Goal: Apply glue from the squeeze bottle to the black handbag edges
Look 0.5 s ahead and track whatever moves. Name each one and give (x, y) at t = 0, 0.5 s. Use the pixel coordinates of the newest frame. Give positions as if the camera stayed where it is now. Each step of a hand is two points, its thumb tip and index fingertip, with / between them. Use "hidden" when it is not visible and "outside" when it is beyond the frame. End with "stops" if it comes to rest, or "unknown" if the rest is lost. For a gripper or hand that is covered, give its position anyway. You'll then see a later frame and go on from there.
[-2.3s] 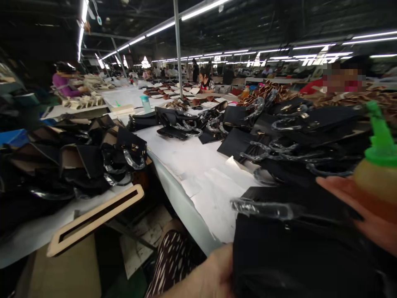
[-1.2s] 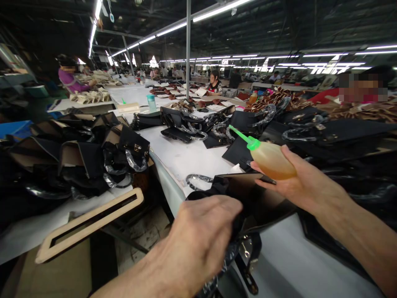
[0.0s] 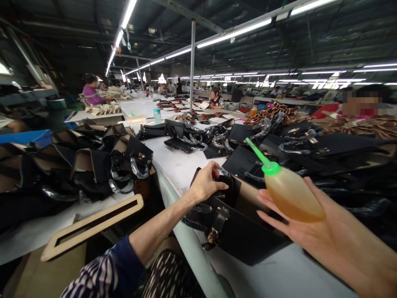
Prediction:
glue squeeze bottle with green nozzle: (290, 193) (297, 189)
left hand: (228, 187)/(221, 171) (211, 186)/(214, 189)
right hand: (293, 186)/(274, 181) (302, 184)/(282, 177)

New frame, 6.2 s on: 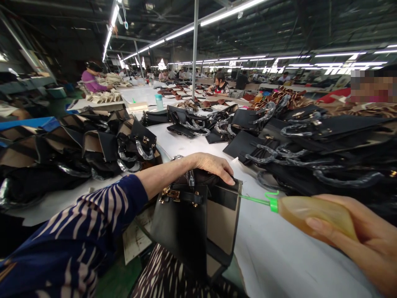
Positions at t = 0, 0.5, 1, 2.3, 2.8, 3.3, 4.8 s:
black handbag with wrapped handles: (195, 223) (204, 213) (205, 215) (206, 215) (206, 215) (211, 208) (206, 213)
glue squeeze bottle with green nozzle: hidden (302, 214) (298, 211) (291, 245) (290, 257) (291, 253) (275, 216)
left hand: (235, 187)/(228, 186) (237, 184)/(229, 184) (238, 185)/(229, 184) (236, 185)/(226, 182) (237, 186)/(228, 184) (243, 182)/(237, 183) (234, 192)/(233, 186)

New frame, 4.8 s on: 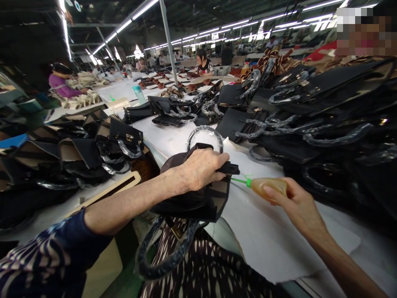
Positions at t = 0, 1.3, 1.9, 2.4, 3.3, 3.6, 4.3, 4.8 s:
black handbag with wrapped handles: (195, 200) (195, 206) (194, 211) (193, 219) (193, 221) stops
glue squeeze bottle with green nozzle: (267, 188) (268, 197) (272, 201) (270, 204) (272, 207) (270, 204) (272, 209) (276, 221)
left hand: (222, 174)/(220, 167) (220, 181)/(216, 175) (220, 186)/(216, 179) (222, 195)/(217, 188) stops
right hand: (266, 186)/(271, 185) (266, 194)/(273, 197) (268, 195)/(274, 198) (266, 198)/(278, 206) (267, 201)/(277, 209) (265, 201)/(275, 203) (268, 204)/(278, 212) (270, 217)/(276, 221)

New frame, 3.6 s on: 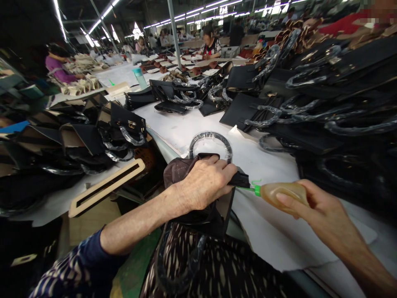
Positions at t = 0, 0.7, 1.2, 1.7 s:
glue squeeze bottle with green nozzle: (282, 196) (285, 202) (291, 214) (293, 224)
right hand: (277, 193)/(287, 195) (281, 196)/(290, 204) (285, 211)/(290, 214) (287, 215)/(293, 223)

